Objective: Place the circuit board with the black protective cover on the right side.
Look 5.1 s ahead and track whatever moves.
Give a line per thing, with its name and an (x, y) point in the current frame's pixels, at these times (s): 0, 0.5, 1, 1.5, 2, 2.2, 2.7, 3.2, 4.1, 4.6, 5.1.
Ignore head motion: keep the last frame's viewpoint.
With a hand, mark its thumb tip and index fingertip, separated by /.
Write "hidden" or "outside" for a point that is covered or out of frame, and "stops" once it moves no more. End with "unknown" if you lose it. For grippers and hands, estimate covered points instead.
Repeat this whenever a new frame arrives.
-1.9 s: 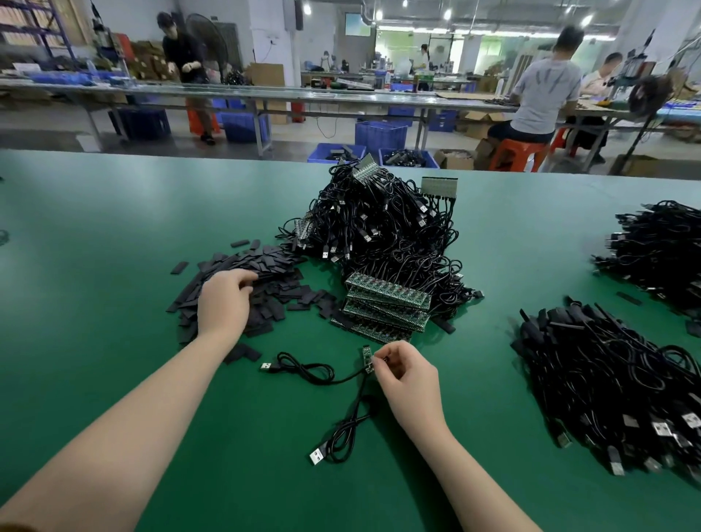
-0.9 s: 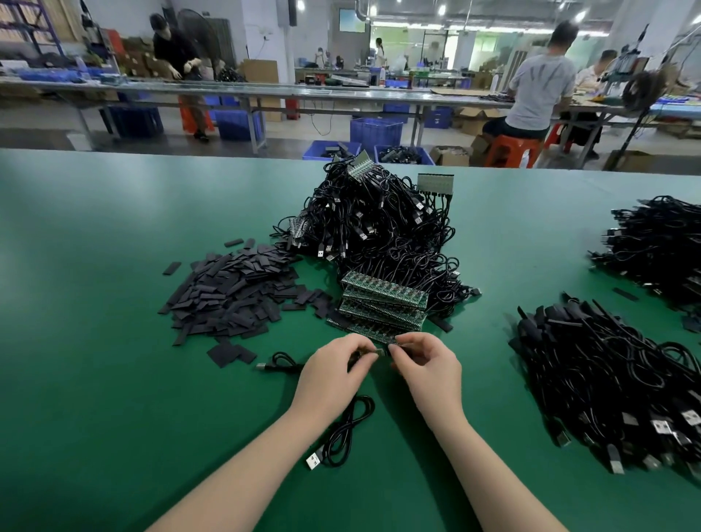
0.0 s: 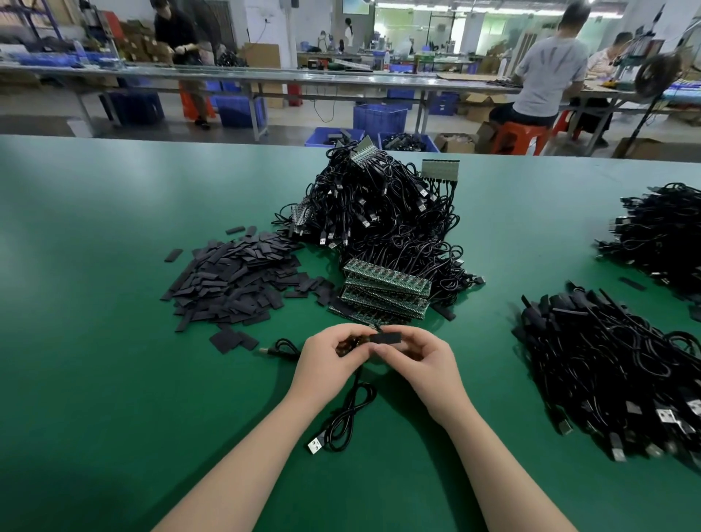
black USB cable with small circuit board: (291, 351) (289, 350) (289, 350) (290, 352) (290, 353) (287, 352) (286, 352) (288, 352) (343, 355) stops
flat black protective sleeve: (386, 338) (399, 334) (399, 333) (397, 335) (397, 335) (395, 336) (391, 337) (386, 342) (395, 335) stops
left hand: (375, 343)/(380, 332) (376, 343)/(374, 326) (374, 344)/(377, 335) (373, 342)/(376, 334) (376, 346)/(377, 335) (373, 344)/(374, 334) (379, 346)/(382, 337) (376, 350)/(377, 316) (369, 349)/(371, 338) stops
right hand: (374, 347)/(380, 330) (386, 338)/(386, 332) (388, 337)/(389, 331) (384, 338)/(386, 332) (384, 341)/(385, 335) (383, 342)/(384, 334) (380, 343)/(381, 336) (374, 347)/(375, 344) (382, 337)/(380, 336) (380, 339)/(380, 349) (379, 343)/(376, 337)

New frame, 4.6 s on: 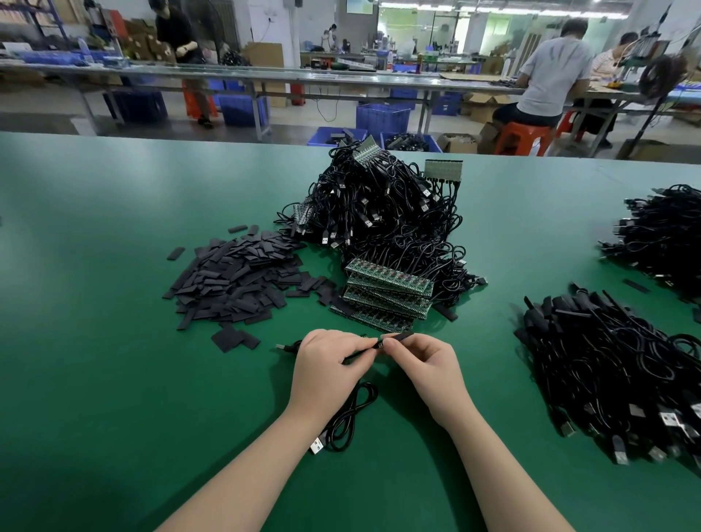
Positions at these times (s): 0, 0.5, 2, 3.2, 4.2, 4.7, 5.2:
right hand: (382, 339)/(382, 349) (381, 343)/(378, 337) (378, 345)/(376, 341) (383, 344)/(382, 339) (388, 340)/(384, 332) (378, 341)/(381, 353) (378, 341)/(384, 364)

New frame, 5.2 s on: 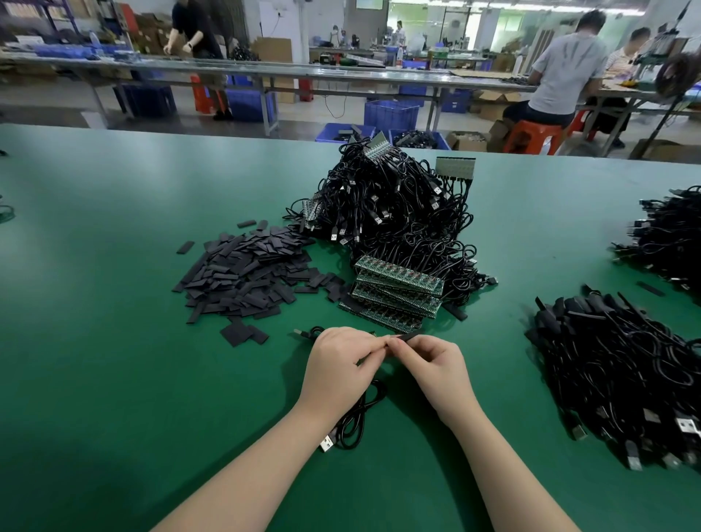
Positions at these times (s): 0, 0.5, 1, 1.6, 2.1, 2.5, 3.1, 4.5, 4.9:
left hand: (383, 345)/(391, 342) (383, 347)/(389, 338) (387, 344)/(393, 336) (391, 347)/(397, 340) (386, 344)/(392, 333) (383, 347)/(387, 335) (382, 345)/(381, 354) (383, 350)/(384, 332) (385, 349)/(385, 334)
right hand: (388, 339)/(394, 362) (393, 339)/(391, 337) (395, 339)/(390, 336) (402, 336)/(396, 329) (401, 336)/(394, 330) (394, 337)/(390, 335) (388, 339)/(390, 351) (395, 341)/(406, 311) (394, 345)/(404, 309)

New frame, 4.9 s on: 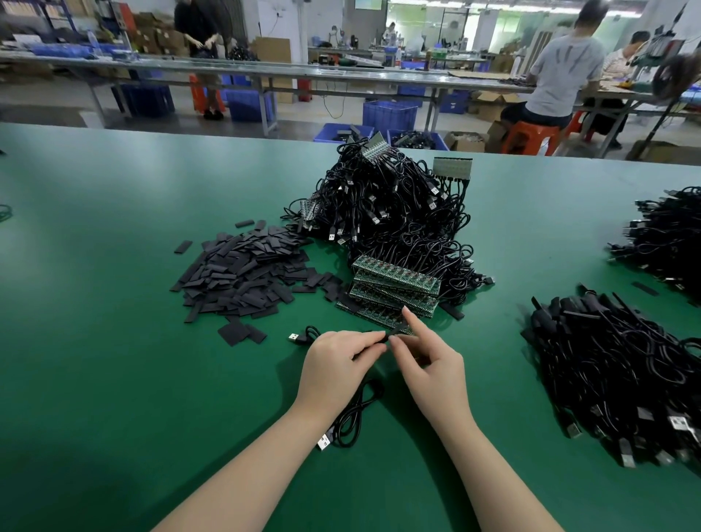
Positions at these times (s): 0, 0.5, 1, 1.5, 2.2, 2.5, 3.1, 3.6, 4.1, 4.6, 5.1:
black USB cable with small circuit board: (359, 354) (356, 353) (360, 355) (365, 356) (652, 280) (615, 314) hidden hidden hidden hidden hidden
black USB cable with small circuit board: (352, 414) (352, 414) (352, 414) (352, 414) (352, 414) (352, 414) (336, 389) (296, 361) stops
flat black protective sleeve: (394, 335) (392, 332) (393, 334) (402, 334) (638, 254) (594, 303) hidden hidden hidden hidden hidden
left hand: (381, 348)/(382, 333) (380, 343)/(379, 330) (380, 348)/(387, 327) (390, 348)/(391, 343) (364, 328)/(374, 321) (377, 338)/(380, 332) (350, 356)/(366, 353) (253, 293)/(267, 276) (274, 272)/(278, 267) (391, 334)/(394, 315) (379, 344)/(387, 324)
right hand: (390, 343)/(401, 307) (392, 341)/(403, 307) (384, 343)/(382, 347) (395, 339)/(393, 341) (646, 273)/(640, 273) (602, 310)/(614, 309) (403, 371)/(397, 340) (364, 358)/(362, 353) (366, 356)/(363, 352) (378, 342)/(380, 349) (385, 339)/(389, 332)

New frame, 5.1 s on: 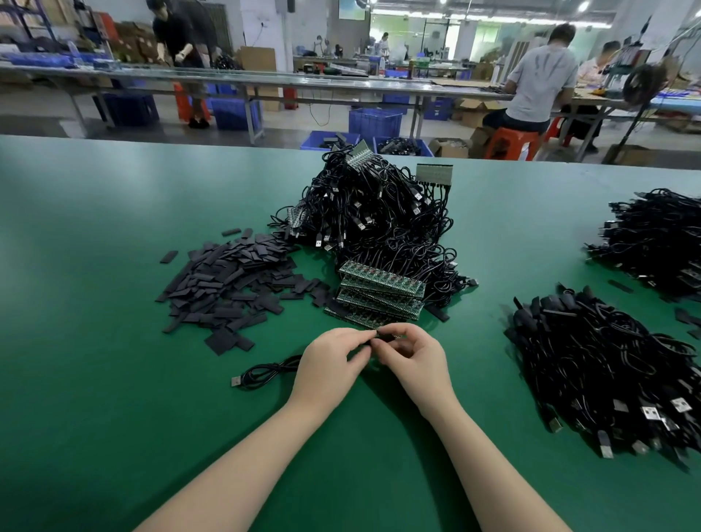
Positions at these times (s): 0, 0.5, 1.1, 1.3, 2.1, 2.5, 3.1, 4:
flat black protective sleeve: (383, 337) (383, 337) (411, 328) (407, 329) (399, 331) (398, 333) (401, 331) (393, 334)
left hand: (367, 347)/(375, 327) (368, 348)/(374, 328) (360, 341)/(361, 329) (361, 338)/(363, 335) (354, 344)/(354, 345) (369, 342)/(375, 339) (364, 348)/(372, 332) (369, 351)/(374, 330)
right hand: (373, 342)/(377, 335) (374, 345)/(375, 330) (403, 327)/(405, 329) (401, 328)/(402, 332) (393, 333)/(395, 331) (392, 334)/(394, 335) (395, 332)/(397, 327) (388, 338)/(389, 331)

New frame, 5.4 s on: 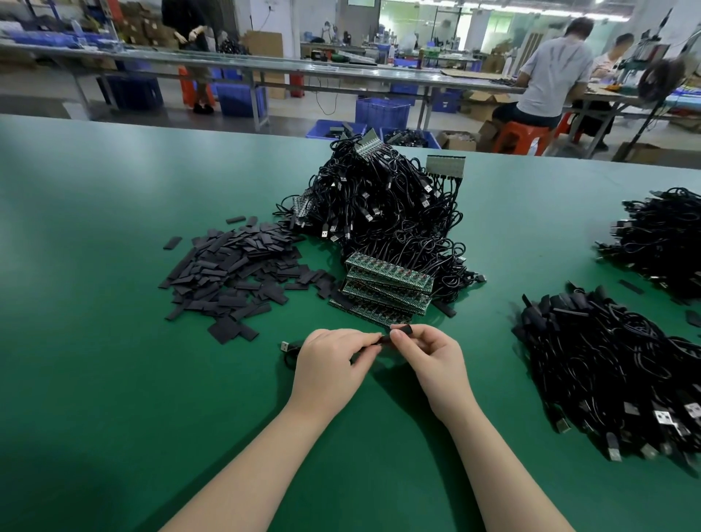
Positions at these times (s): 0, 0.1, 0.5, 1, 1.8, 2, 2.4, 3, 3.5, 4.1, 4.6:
black USB cable with small circuit board: (355, 355) (354, 356) (355, 358) (350, 349) (357, 353) (356, 353) (356, 353) (364, 346) (365, 350) (621, 275) (600, 318)
flat black protective sleeve: (400, 332) (398, 332) (399, 334) (385, 326) (387, 336) (385, 335) (392, 331) (408, 323) (398, 330) (588, 232) (585, 296)
left hand: (377, 348)/(379, 337) (374, 348)/(379, 337) (373, 349)/(381, 336) (371, 342)/(372, 329) (382, 354)/(380, 339) (380, 352)/(378, 337) (374, 348)/(378, 335) (384, 352)/(376, 319) (379, 352)/(380, 337) (379, 341)/(379, 312) (373, 341)/(380, 325)
right hand: (390, 333)/(388, 330) (385, 336)/(383, 335) (375, 341)/(379, 350) (393, 330)/(394, 314) (396, 330)/(393, 322) (391, 333)/(393, 317) (382, 338)/(383, 320) (395, 332)/(397, 350) (384, 339)/(380, 332) (615, 274)/(611, 273) (600, 319)/(620, 306)

